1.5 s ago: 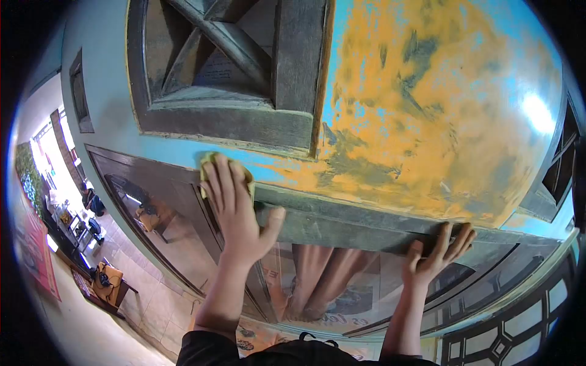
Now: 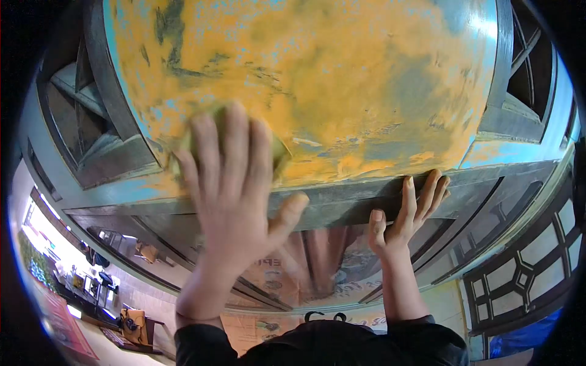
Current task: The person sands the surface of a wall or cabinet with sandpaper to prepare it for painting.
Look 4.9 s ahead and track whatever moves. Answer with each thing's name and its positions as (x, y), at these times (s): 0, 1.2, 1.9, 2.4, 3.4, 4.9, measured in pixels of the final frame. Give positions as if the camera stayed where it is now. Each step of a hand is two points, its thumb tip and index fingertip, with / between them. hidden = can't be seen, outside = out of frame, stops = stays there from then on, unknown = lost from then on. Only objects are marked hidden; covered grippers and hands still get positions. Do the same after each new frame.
yellow-green sandpaper sheet: (233, 151) (330, 165) (374, 131) (395, 73) (318, 98) (177, 125)
left hand: (303, 193)/(253, 122) (355, 196)/(372, 157) (270, 218)/(276, 194) (209, 213)/(179, 182) (216, 226)/(203, 197) (222, 232)/(213, 206)
right hand: (377, 209)/(404, 175) (395, 232)/(409, 196) (319, 215)/(318, 137) (321, 151)/(325, 78) (278, 166)/(275, 97) (194, 207)/(153, 156)

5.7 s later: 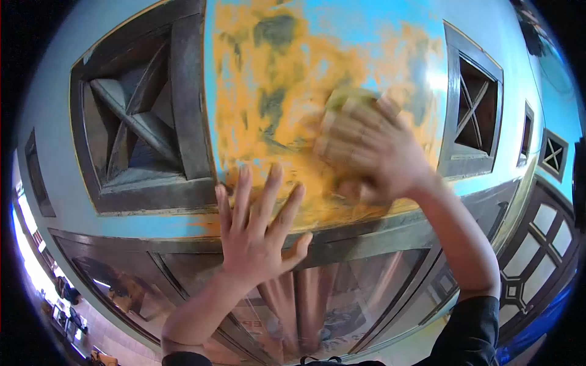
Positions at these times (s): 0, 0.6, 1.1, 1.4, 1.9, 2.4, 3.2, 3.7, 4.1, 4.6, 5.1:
yellow-green sandpaper sheet: (353, 119) (386, 163) (429, 117) (399, 160) (430, 78) (328, 100) (411, 10) (370, 84) (392, 85) (403, 79) (406, 79)
left hand: (306, 234)/(298, 189) (310, 80)/(316, 31) (309, 73)/(314, 27) (308, 75)/(314, 28) (294, 90)/(300, 43) (273, 81)/(253, 36) (273, 111)/(243, 55) (274, 111)/(246, 56) (274, 113)/(250, 57) (274, 114)/(257, 58) unknown
right hand: (351, 160)/(328, 117) (380, 211)/(358, 180) (406, 165)/(399, 120) (380, 214)/(366, 174) (391, 105)/(399, 60) (323, 148)/(297, 103) (356, 21)/outside (339, 151)/(322, 98) (357, 141)/(353, 88) (356, 131)/(362, 71) (359, 127)/(365, 70)

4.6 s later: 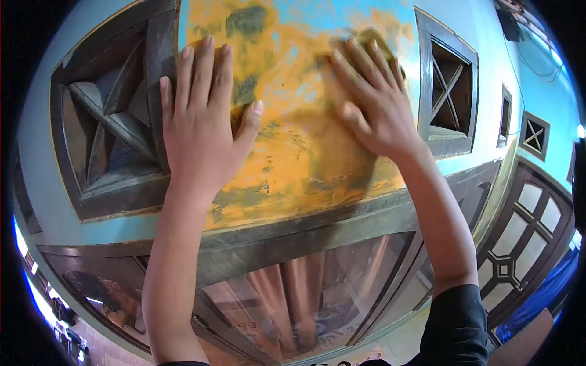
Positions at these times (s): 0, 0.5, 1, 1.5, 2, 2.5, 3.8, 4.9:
yellow-green sandpaper sheet: (374, 59) (376, 59) (370, 67) (318, 103) (363, 88) (335, 123) (356, 79) hidden
right hand: (330, 113)/(332, 56) (332, 109)/(336, 54) (338, 119)/(331, 67) (288, 179)/(271, 126) (324, 142)/(326, 91) (308, 187)/(295, 139) (372, 121)/(365, 100) (389, 110)/(390, 83)

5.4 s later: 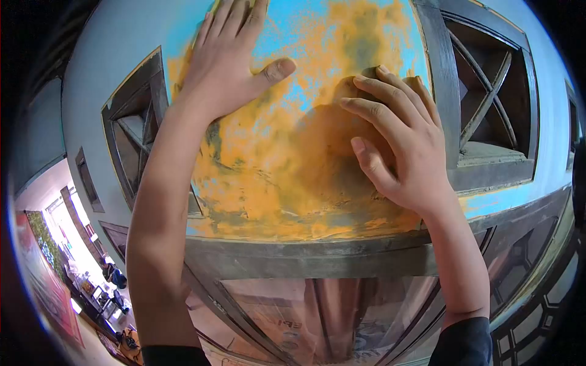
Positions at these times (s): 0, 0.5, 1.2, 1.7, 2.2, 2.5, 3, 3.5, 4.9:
yellow-green sandpaper sheet: (233, 14) (241, 17) (254, 40) (259, 51) (301, 54) (261, 27) (302, 90) (244, 92) (277, 212)
left hand: (302, 72)/outside (305, 69)/outside (316, 88)/(294, 17) (317, 93)/(297, 27) (348, 101)/(358, 37) (323, 61)/(304, 3) (325, 135)/(352, 65) (290, 139)/(283, 79) (316, 258)/(313, 211)
right hand: (366, 138)/(352, 104) (357, 139)/(351, 103) (362, 135)/(364, 96) (362, 129)/(366, 89) (387, 119)/(390, 71) (394, 124)/(406, 60) (401, 131)/(412, 55) (387, 132)/(396, 63) (344, 207)/(340, 169)

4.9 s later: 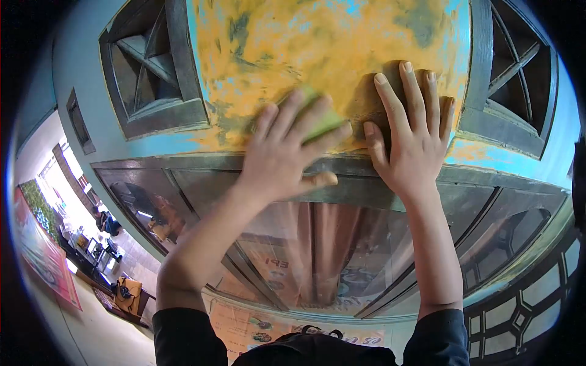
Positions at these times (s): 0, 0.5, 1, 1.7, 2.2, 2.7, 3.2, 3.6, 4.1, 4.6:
yellow-green sandpaper sheet: (300, 119) (239, 118) (211, 157) (206, 145) (208, 153) (202, 142) (205, 151) (211, 151) (199, 126) (203, 137)
left hand: (337, 175)/(341, 121) (289, 162)/(275, 113) (248, 176)/(222, 138) (248, 174)/(217, 132) (250, 178)/(218, 137) (251, 165)/(212, 126) (253, 173)/(214, 136) (262, 172)/(223, 135) (252, 150)/(212, 112) (251, 161)/(216, 122)
right hand: (376, 120)/(379, 78) (371, 134)/(377, 95) (347, 173)/(369, 137) (331, 175)/(367, 142) (334, 179)/(359, 147) (352, 168)/(379, 136) (355, 176)/(381, 144) (354, 176)/(379, 143) (355, 178)/(380, 148) (357, 179)/(382, 149)

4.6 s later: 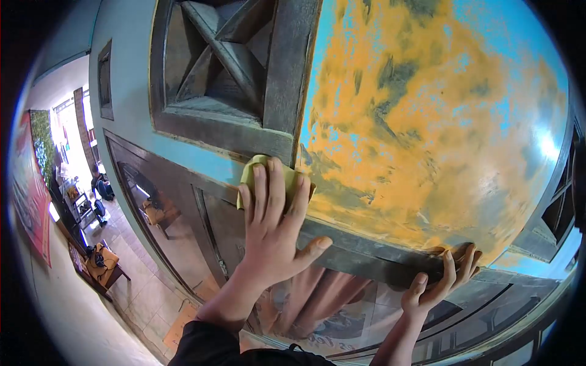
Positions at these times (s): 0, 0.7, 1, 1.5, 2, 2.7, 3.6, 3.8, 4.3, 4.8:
yellow-green sandpaper sheet: (274, 183) (276, 184) (290, 195) (309, 161) (312, 182) (319, 190) (422, 224) (422, 219) (457, 174) (429, 165)
left hand: (328, 233)/(297, 170) (332, 235)/(303, 172) (344, 250)/(322, 190) (365, 226)/(343, 156) (365, 246)/(341, 181) (367, 245)/(353, 185) (378, 255)/(389, 253) (358, 241)/(366, 228) (340, 203)/(333, 139) (329, 206)/(312, 143)

